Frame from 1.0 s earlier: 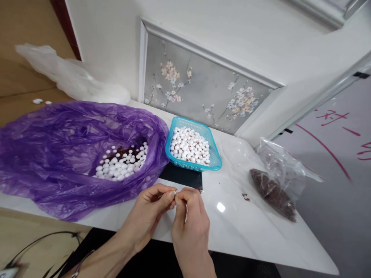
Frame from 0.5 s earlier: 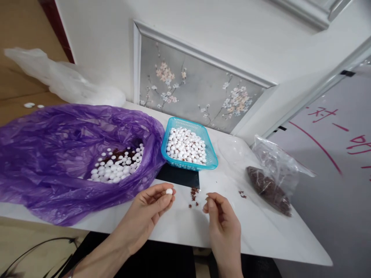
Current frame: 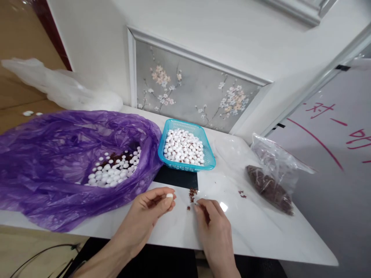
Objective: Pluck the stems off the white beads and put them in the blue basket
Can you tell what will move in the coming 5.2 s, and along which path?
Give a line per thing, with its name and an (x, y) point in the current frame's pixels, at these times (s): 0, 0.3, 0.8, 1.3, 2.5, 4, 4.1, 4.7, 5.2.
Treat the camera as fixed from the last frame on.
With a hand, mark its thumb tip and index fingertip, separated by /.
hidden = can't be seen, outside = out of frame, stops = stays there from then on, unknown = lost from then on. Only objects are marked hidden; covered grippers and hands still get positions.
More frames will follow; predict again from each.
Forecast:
left hand: (173, 198)/(173, 193) (189, 159)/(189, 143) (116, 168)/(126, 164) (131, 168)/(136, 166) (171, 198)/(173, 205) (172, 202)/(171, 196) (173, 202)/(172, 198) (154, 156)/(161, 149) (132, 163)/(141, 163)
right hand: (201, 204)/(196, 204) (200, 206)/(195, 206) (203, 207)/(201, 203) (203, 208)/(198, 206) (176, 211)/(174, 214) (194, 207)/(189, 205) (193, 207)/(187, 208) (195, 210)/(194, 208) (194, 212)/(192, 214)

